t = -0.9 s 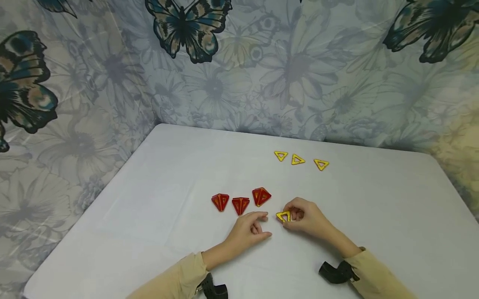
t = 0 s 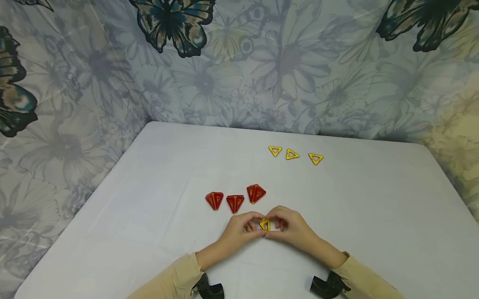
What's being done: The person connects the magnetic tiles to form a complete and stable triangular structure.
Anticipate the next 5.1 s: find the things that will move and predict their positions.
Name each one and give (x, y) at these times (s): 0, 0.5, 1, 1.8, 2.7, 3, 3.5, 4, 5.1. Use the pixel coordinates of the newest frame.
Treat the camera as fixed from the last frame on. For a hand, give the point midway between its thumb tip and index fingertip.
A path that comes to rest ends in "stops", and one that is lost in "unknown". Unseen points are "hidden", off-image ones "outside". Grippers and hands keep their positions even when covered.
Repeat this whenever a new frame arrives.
right hand: (271, 229) (269, 230) (268, 230) (274, 213) (282, 156) (283, 150) (282, 150) (282, 150) (284, 155)

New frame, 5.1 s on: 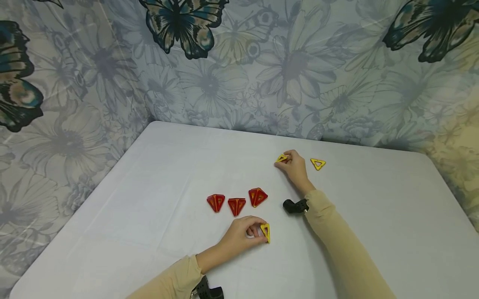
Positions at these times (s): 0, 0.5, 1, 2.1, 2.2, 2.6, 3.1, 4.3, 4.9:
yellow and red triangular magnetic tile: (282, 158) (280, 159) (281, 166) (282, 215) (282, 217) (279, 228) (277, 233) (276, 237) (275, 237)
right hand: (286, 159) (288, 161) (290, 168) (292, 220) (290, 222) (288, 233) (287, 238) (286, 242) (282, 242)

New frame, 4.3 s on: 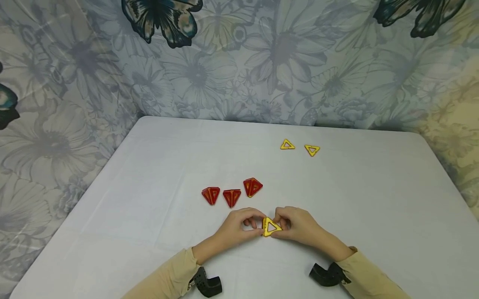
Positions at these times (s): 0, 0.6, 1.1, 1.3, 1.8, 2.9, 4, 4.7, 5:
right hand: (281, 231) (276, 231) (277, 231) (277, 231) (277, 231) (285, 216) (299, 149) (292, 144) (292, 144)

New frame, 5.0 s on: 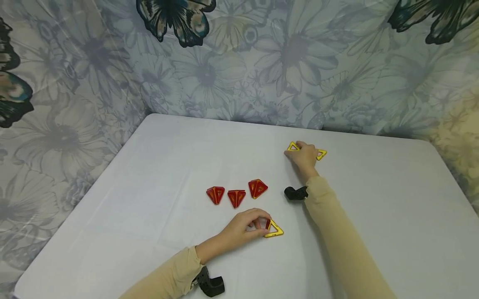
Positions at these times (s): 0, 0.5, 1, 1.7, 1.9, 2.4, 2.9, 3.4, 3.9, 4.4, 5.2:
yellow and red triangular magnetic tile: (293, 148) (293, 149) (294, 152) (291, 177) (291, 185) (288, 205) (285, 216) (281, 218) (280, 218) (276, 217) (273, 219)
right hand: (299, 147) (298, 149) (297, 154) (295, 179) (296, 188) (292, 210) (288, 222) (285, 224) (283, 224) (281, 222) (279, 226)

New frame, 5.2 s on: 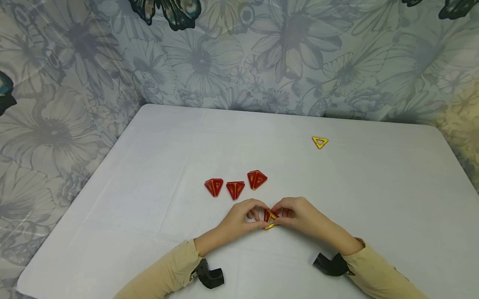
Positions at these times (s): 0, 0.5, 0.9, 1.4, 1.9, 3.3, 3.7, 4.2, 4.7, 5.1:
yellow and red triangular magnetic tile: (266, 217) (268, 218) (271, 223) (274, 225) stops
yellow and red triangular magnetic tile: (320, 142) (320, 142) (320, 142) (320, 142) (320, 142) (319, 141) (319, 143) (323, 146) (321, 151) (318, 163)
right hand: (279, 220) (280, 217) (280, 218) (280, 219) (280, 218) (331, 143) (330, 145) (333, 148) (331, 154) (328, 166)

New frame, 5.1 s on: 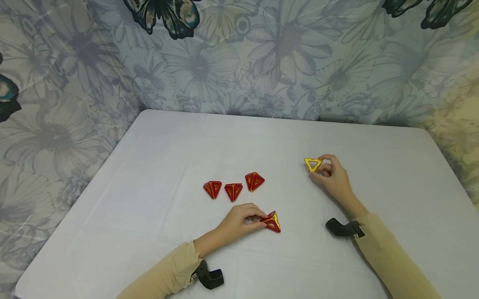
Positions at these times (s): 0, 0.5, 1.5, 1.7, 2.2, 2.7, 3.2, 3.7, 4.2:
yellow and red triangular magnetic tile: (313, 164) (306, 185) (286, 212) (284, 215) (284, 215) (282, 217) (279, 218) (277, 219) hidden
right hand: (322, 167) (315, 187) (294, 217) (292, 219) (291, 222) (289, 223) (287, 222) (285, 222) unknown

